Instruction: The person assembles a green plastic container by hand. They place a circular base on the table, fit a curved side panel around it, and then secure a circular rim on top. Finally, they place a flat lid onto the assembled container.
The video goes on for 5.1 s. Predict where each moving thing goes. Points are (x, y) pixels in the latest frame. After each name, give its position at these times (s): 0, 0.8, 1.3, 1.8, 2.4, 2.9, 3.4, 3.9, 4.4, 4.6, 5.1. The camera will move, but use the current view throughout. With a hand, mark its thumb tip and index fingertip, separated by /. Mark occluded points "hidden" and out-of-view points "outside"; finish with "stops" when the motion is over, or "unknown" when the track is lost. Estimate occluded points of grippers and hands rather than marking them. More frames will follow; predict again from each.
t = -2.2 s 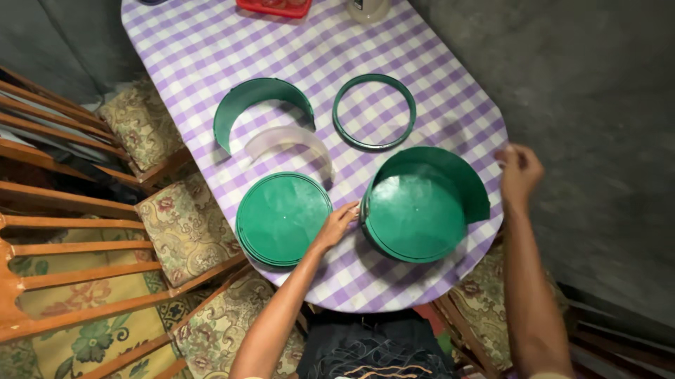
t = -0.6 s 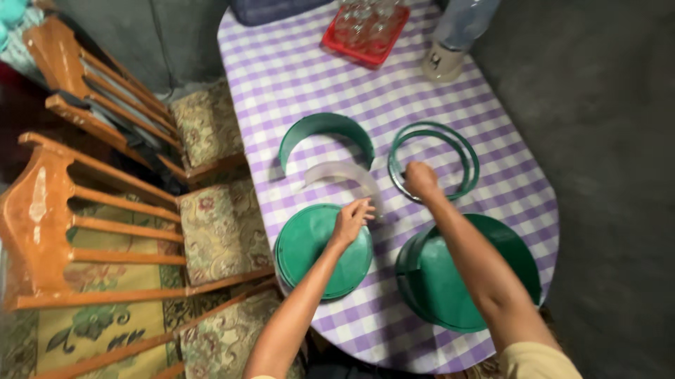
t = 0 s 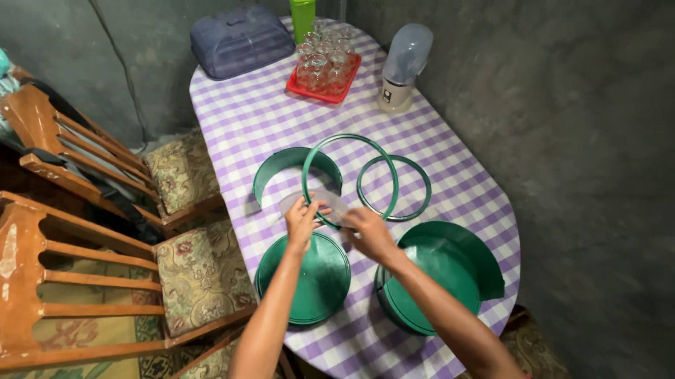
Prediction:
green plastic rim ring: (350, 182) (418, 188) (450, 183) (454, 198) (451, 213) (490, 189) (490, 209) (479, 231) (466, 233) (484, 220) (480, 256)
left hand: (316, 202)/(315, 193) (352, 204)/(359, 182) (389, 211)/(384, 183) (382, 214)/(383, 187) (380, 202)/(385, 183) (412, 228)/(416, 205) (429, 234)/(430, 218) (415, 227)/(420, 214) (392, 216)/(401, 214) (409, 254)/(413, 247) (419, 273)/(423, 258)
right hand: (352, 224)/(347, 214) (477, 213)/(474, 206) (499, 232)/(497, 227) (515, 241)/(510, 236) (521, 247)/(516, 237) (524, 254)/(520, 247) (506, 279)/(503, 273) (529, 289)/(521, 279) (507, 297)/(504, 286) (497, 293)/(498, 285) (537, 292)/(528, 280)

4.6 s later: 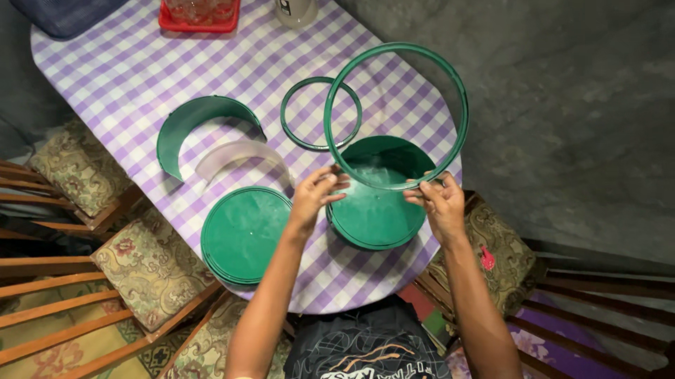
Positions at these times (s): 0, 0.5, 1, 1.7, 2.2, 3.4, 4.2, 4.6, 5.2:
green plastic rim ring: (395, 116) (401, 154) (407, 179) (389, 188) (391, 189) (388, 193) stops
left hand: (331, 177)/(336, 167) (346, 192)/(348, 175) (302, 195)/(307, 189) (328, 215)/(327, 201) (332, 211)/(327, 198) (333, 199)/(326, 189) (333, 200)/(328, 190) (338, 183)/(329, 170) (348, 157)/(347, 147)
right hand: (424, 184)/(424, 176) (459, 171)/(451, 162) (465, 174)/(457, 168) (450, 185)/(443, 177) (446, 178)/(449, 168) (437, 175)/(442, 164) (436, 173)/(442, 164) (439, 176)/(444, 164) (435, 172)/(439, 160)

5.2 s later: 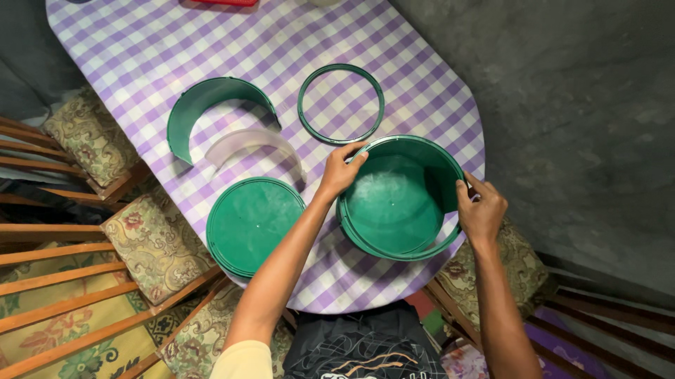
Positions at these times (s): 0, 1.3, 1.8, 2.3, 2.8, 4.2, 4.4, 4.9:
left hand: (366, 154)/(366, 142) (362, 148)/(363, 138) (369, 153)/(368, 143) (418, 144)/(421, 138) (419, 146)/(421, 140) (452, 174)/(449, 169) (452, 174)/(449, 169) (376, 147)/(363, 121)
right hand: (460, 182)/(466, 169) (368, 139)/(374, 133) (444, 147)/(441, 146) (435, 153)/(434, 154) (433, 154)/(431, 152) (456, 186)/(450, 182) (457, 185)/(450, 181) (452, 188)/(453, 175)

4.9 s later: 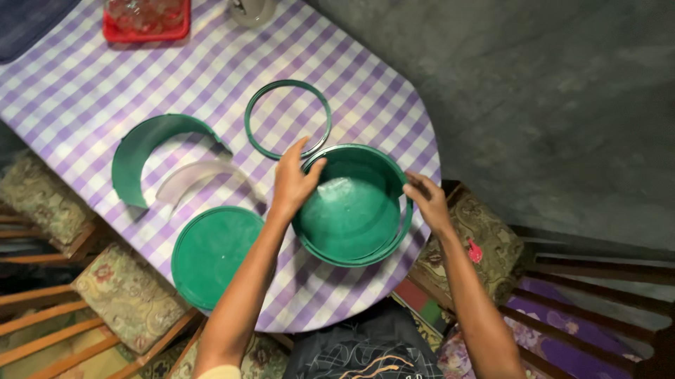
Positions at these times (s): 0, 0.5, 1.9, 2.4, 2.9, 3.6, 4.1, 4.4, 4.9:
translucent curved plastic panel: (210, 169) (210, 169) (211, 172) (199, 176) (199, 184) (250, 186) (253, 333) (316, 323) (383, 339)
left hand: (323, 161)/(308, 138) (304, 198)/(295, 184) (260, 197)/(257, 195) (230, 202)/(228, 205) (231, 263)/(225, 261) (211, 281)/(209, 272) (172, 301)/(185, 298) (243, 268)/(244, 249) (299, 225)/(309, 203)
right hand: (407, 187)/(407, 173) (406, 186)/(404, 176) (419, 189)/(414, 181) (337, 203)/(335, 195) (244, 215)/(242, 215) (260, 231)/(262, 204) (284, 346)/(270, 329) (342, 336)/(327, 331) (399, 337)/(398, 337)

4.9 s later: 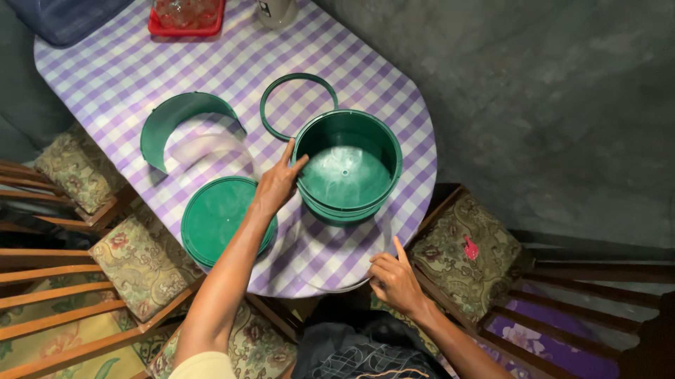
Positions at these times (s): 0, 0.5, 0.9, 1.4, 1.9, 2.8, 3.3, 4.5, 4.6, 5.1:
green plastic rim ring: (347, 160) (348, 155) (335, 153) (334, 149) (337, 153) (359, 162) (350, 121) (342, 167) (343, 172) (349, 174)
round green container body: (346, 168) (348, 173) (340, 186) (339, 180) (340, 180) (359, 180) (354, 162) (341, 172) (342, 176) (348, 179)
translucent curved plastic panel: (361, 280) (370, 278) (377, 266) (370, 237) (359, 222) (390, 203) (361, 149) (379, 189) (381, 194) (387, 197)
left hand: (296, 175)/(307, 154) (295, 176)/(302, 157) (285, 186)/(288, 167) (287, 183)/(290, 165) (293, 182)/(293, 168) (330, 212)/(323, 196) (321, 150)/(316, 141) (336, 217)/(326, 201) (340, 222)/(330, 205) (332, 127)/(334, 103)
right hand: (376, 279)/(374, 277) (390, 272)/(387, 272) (402, 247)/(402, 249) (404, 210)/(398, 212) (390, 192)/(385, 193) (421, 182)/(414, 177) (386, 140)/(395, 123) (374, 161)/(397, 140) (373, 160)/(391, 141) (389, 153)/(388, 136)

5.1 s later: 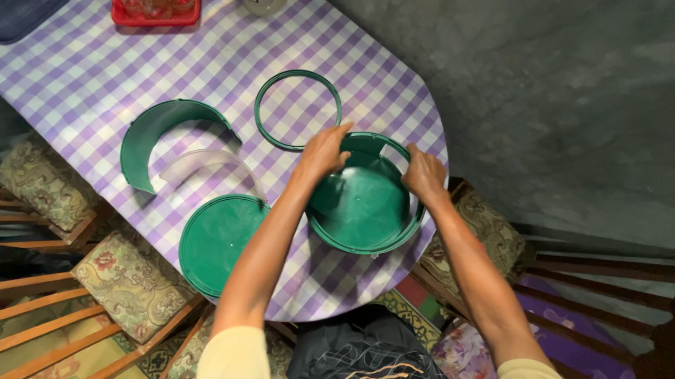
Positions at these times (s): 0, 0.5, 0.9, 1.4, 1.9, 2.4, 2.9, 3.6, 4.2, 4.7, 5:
translucent curved plastic panel: (411, 219) (414, 220) (416, 220) (413, 216) (413, 208) (413, 209) (412, 208) (412, 204) (410, 201) (409, 188) (409, 188)
left hand: (350, 150)/(351, 121) (346, 143)/(355, 132) (354, 145)/(357, 133) (381, 145)/(380, 136) (379, 143)/(383, 140) (381, 144)/(385, 140) (383, 148)/(386, 138) (384, 147)/(384, 137) (385, 149)/(389, 130) (382, 162)/(385, 126) (364, 263)/(368, 232)
right hand: (412, 171)/(408, 151) (415, 170)/(410, 162) (411, 168)/(405, 163) (400, 155)/(399, 153) (398, 156)/(398, 154) (391, 154)/(394, 152) (390, 148)/(390, 147) (394, 151)/(398, 147) (391, 145)/(391, 136) (407, 145)/(403, 134) (418, 202)/(417, 184)

